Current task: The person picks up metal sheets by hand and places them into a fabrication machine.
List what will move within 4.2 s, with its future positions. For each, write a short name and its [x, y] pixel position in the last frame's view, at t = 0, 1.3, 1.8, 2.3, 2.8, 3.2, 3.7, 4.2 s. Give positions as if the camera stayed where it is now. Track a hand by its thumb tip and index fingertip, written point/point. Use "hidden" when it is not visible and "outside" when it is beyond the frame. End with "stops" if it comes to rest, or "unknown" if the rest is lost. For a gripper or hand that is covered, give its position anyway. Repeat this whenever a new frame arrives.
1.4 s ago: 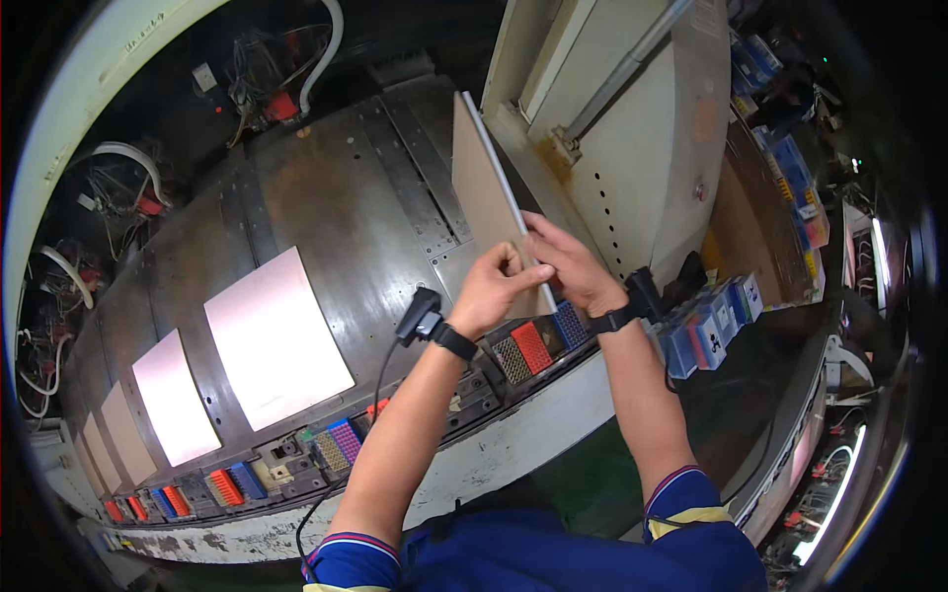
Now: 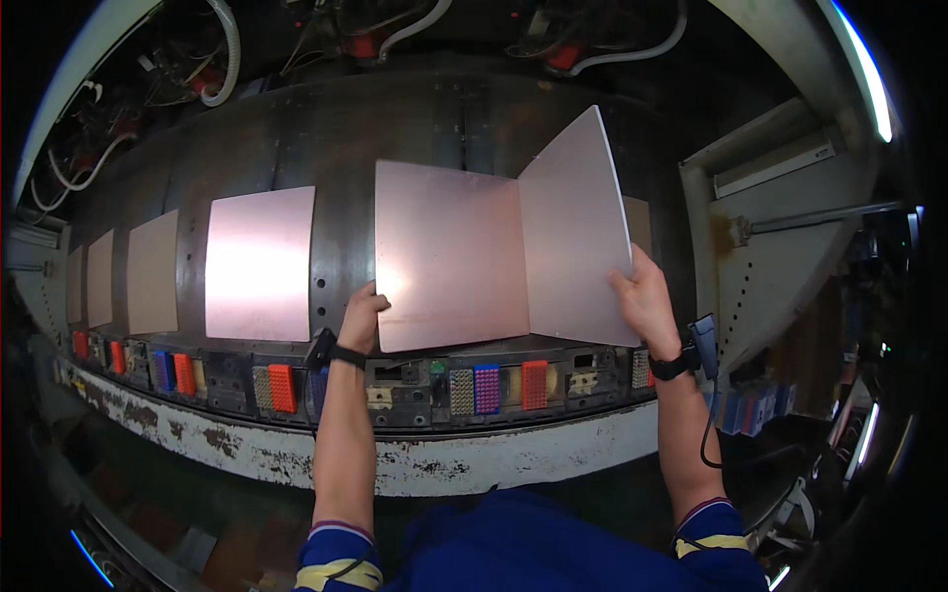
silver-faced sheet stack: [581, 244] [357, 245] [254, 244] [275, 230] [299, 326] [501, 518] [619, 555] [591, 506]
copper-faced sheet: [261, 266] [279, 262] [173, 272] hidden hidden hidden hidden hidden
brown backing board: hidden hidden hidden [241, 215] [232, 282] [256, 282] stops
left hand: [388, 299]/[398, 284] [240, 303]/[220, 307] [203, 316]/[209, 301] [251, 302]/[254, 278] [276, 315]/[292, 313] [395, 507]/[430, 483] [596, 574]/[605, 561] [594, 515]/[590, 509]
right hand: [612, 269]/[612, 249] [421, 268]/[422, 252] [277, 258]/[309, 243] [291, 256]/[316, 233] [387, 347]/[397, 319] [578, 579]/[588, 546] outside/[582, 584] [601, 523]/[596, 519]

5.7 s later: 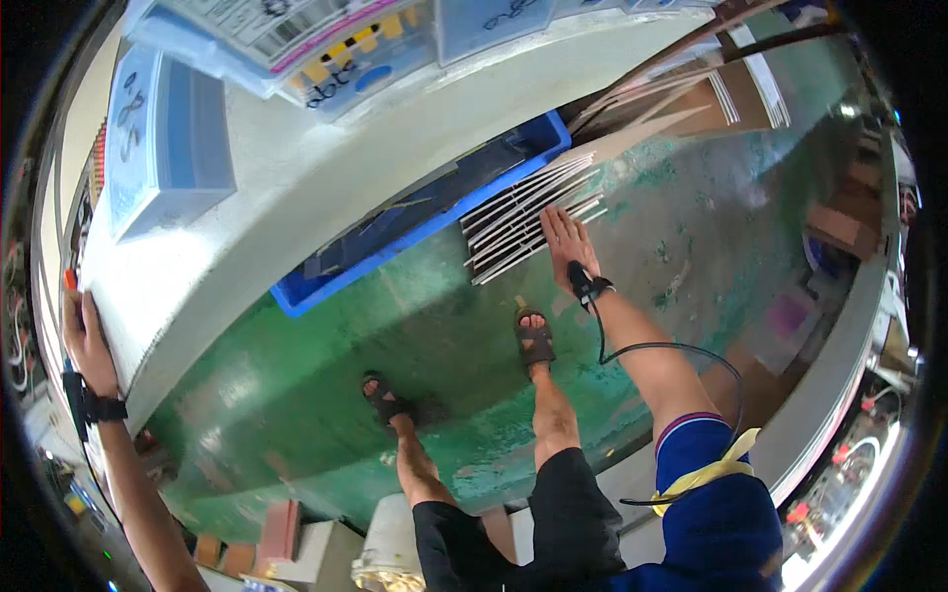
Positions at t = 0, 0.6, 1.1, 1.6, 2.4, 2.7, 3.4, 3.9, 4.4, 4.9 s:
silver-faced sheet stack: [536, 247] [529, 287] [405, 308] [374, 295] [363, 287] stops
bunch of metal sheets: [521, 200] [521, 200] [521, 200] [521, 200] [501, 213] [518, 228] [522, 299] [426, 327] [403, 273] [403, 273]
left hand: [83, 297]/[87, 301] [74, 294]/[71, 288] [79, 279]/[78, 295] [80, 273]/[81, 289] [71, 319]/[60, 289] [70, 314]/[64, 288] [72, 289]/[76, 311] [75, 299]/[81, 318] [126, 330]/[113, 318] [352, 584]/[359, 580]
right hand: [560, 249]/[546, 213] [583, 263]/[578, 254] [479, 301]/[481, 294] [423, 272]/[428, 274] [559, 204]/[550, 170] [571, 218]/[561, 196] [579, 292]/[571, 285] [452, 319]/[446, 313] [427, 414]/[430, 399] [526, 441]/[542, 428]

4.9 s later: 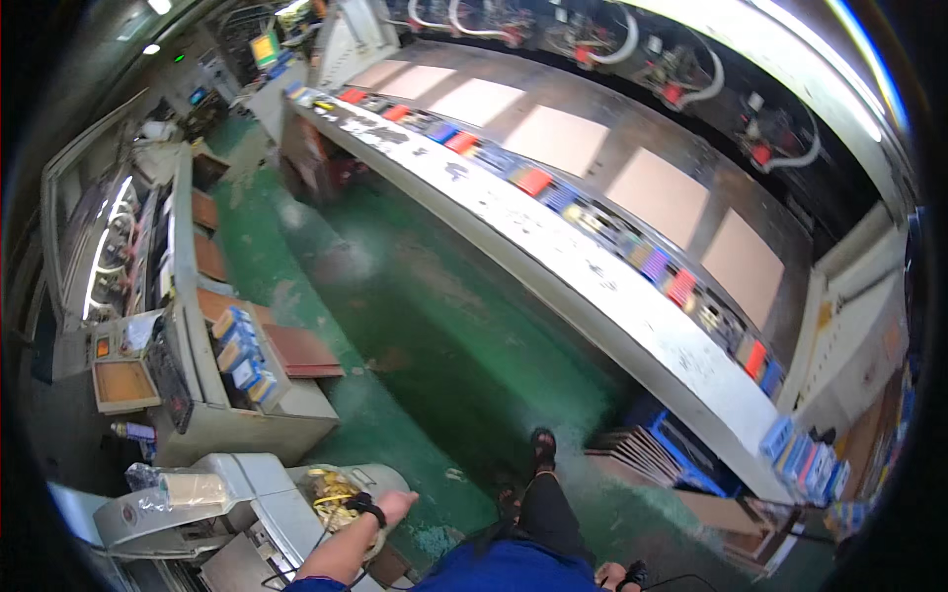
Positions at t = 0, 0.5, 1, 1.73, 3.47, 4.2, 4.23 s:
bunch of copper-faced sheets: hidden hidden hidden hidden [313, 183] [298, 203] [301, 203]
left hand: [420, 502]/[413, 503] [410, 461]/[410, 466] [371, 388]/[372, 392] [298, 200]/[297, 204] [315, 184]/[314, 188] [301, 202]/[301, 204] [301, 202]/[301, 205]
right hand: [610, 565]/[613, 569] [565, 363]/[568, 360] [477, 262]/[477, 263] [349, 165]/[351, 168] [314, 194]/[321, 192] [312, 179]/[317, 173] [312, 180]/[317, 175]

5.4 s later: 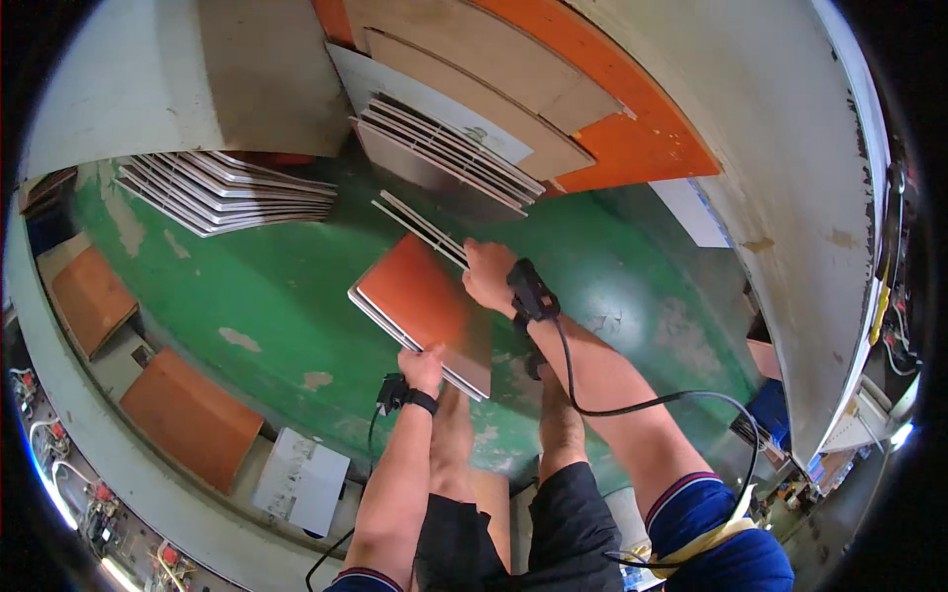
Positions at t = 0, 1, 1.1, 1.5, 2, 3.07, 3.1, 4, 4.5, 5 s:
bunch of copper-faced sheets: [421, 314] [401, 304] [395, 297] [390, 283] [384, 287] [409, 288] [413, 286] [463, 375] [816, 531] hidden
copper and silver sheet: hidden hidden hidden hidden hidden [418, 263] [423, 262] [532, 309] [710, 508] [776, 528]
left hand: [441, 346]/[433, 340] [413, 284]/[397, 288] [406, 287]/[390, 289] [395, 299]/[381, 285] [406, 301]/[379, 290] [433, 295]/[418, 280] [434, 295]/[418, 281] [478, 389]/[458, 398] [795, 528]/[794, 516] unknown
right hand: [473, 271]/[474, 257] [448, 284]/[444, 266] [437, 270]/[433, 245] [461, 214]/[464, 175] [449, 226]/[447, 201] [438, 300]/[452, 249] [441, 299]/[453, 246] [572, 355]/[575, 339] [703, 529]/[702, 522] [765, 559]/[762, 552]

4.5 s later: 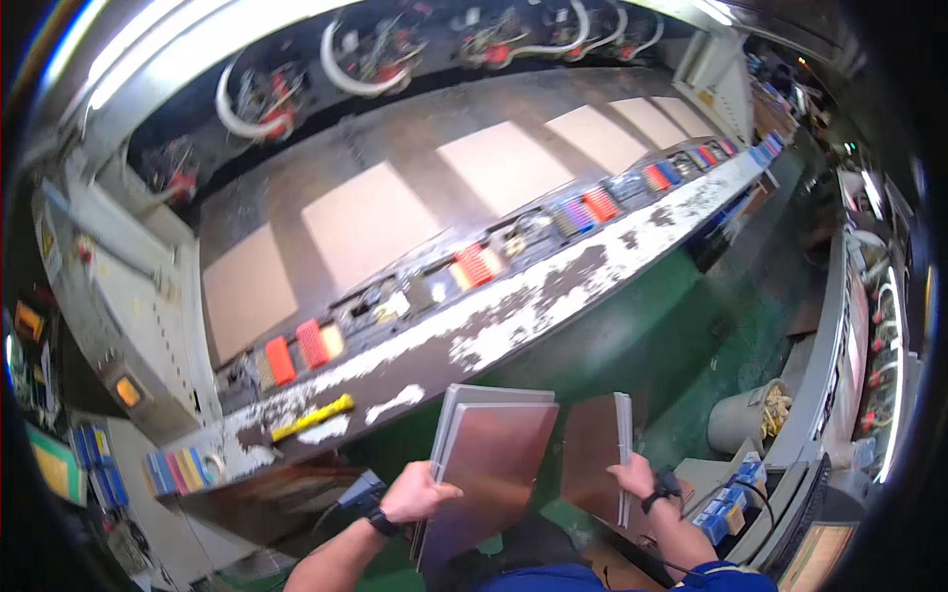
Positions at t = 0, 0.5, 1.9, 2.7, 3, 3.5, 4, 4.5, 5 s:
bunch of copper-faced sheets: [486, 471] [463, 194] [575, 132] stops
copper and silver sheet: [595, 456] [725, 333] [475, 166] [266, 237] [310, 245] [318, 312] hidden hidden hidden
brown backing board: [247, 292] [247, 292] [247, 292] [178, 266] [186, 237] [286, 252] stops
left hand: [458, 492]/[455, 486] [444, 199]/[445, 198] [273, 349]/[265, 354] [179, 312]/[178, 325] [184, 303]/[187, 305] [276, 319]/[263, 320] [277, 324]/[260, 320] [310, 312]/[297, 278] [315, 314]/[298, 280]
right hand: [612, 470]/[616, 462] [760, 352]/[755, 349] [505, 133]/[505, 144] [285, 199]/[275, 208] [326, 264]/[338, 265] [355, 288]/[365, 277] [355, 296]/[367, 282] [357, 296]/[369, 282] [301, 220]/[311, 205]

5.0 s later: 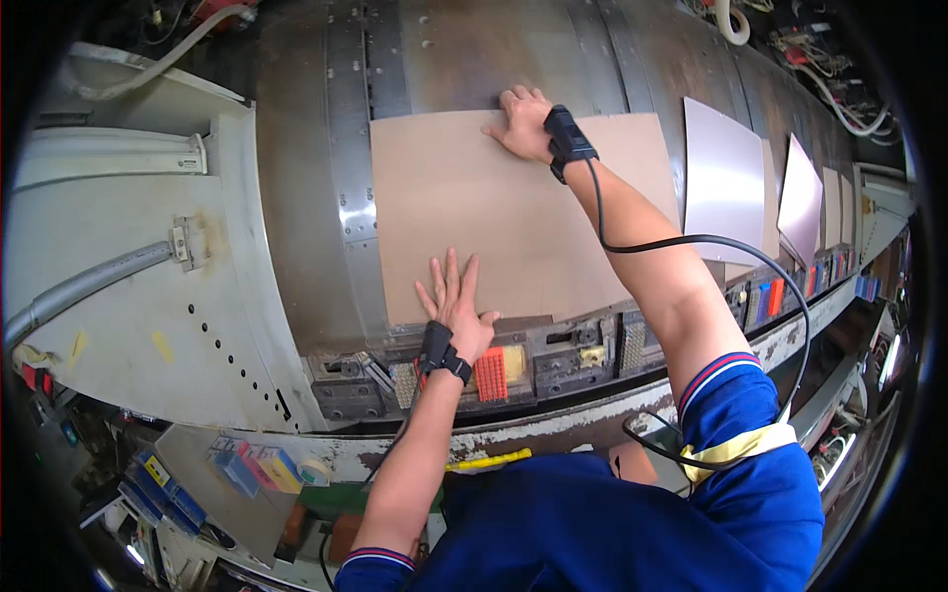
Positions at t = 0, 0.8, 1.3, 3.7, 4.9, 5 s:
copper and silver sheet: hidden hidden hidden [316, 229] [668, 234] [668, 234]
copper and silver sheet: [724, 181] [724, 181] [724, 181] [724, 181] [751, 185] [761, 191]
brown backing board: [462, 215] [460, 472] [460, 483] hidden hidden hidden
brown backing board: [630, 170] [630, 170] [630, 170] [630, 170] [648, 185] [686, 175]
left hand: [491, 318]/[474, 257] [347, 394]/[318, 389] [366, 417]/[339, 416] [434, 287]/[406, 252] [673, 265]/[657, 241] [708, 269]/[696, 246]
right hand: [490, 130]/[509, 102] [546, 387]/[556, 367] [550, 410]/[562, 403] [359, 192]/[359, 193] [772, 184]/[766, 185] [780, 188]/[780, 189]

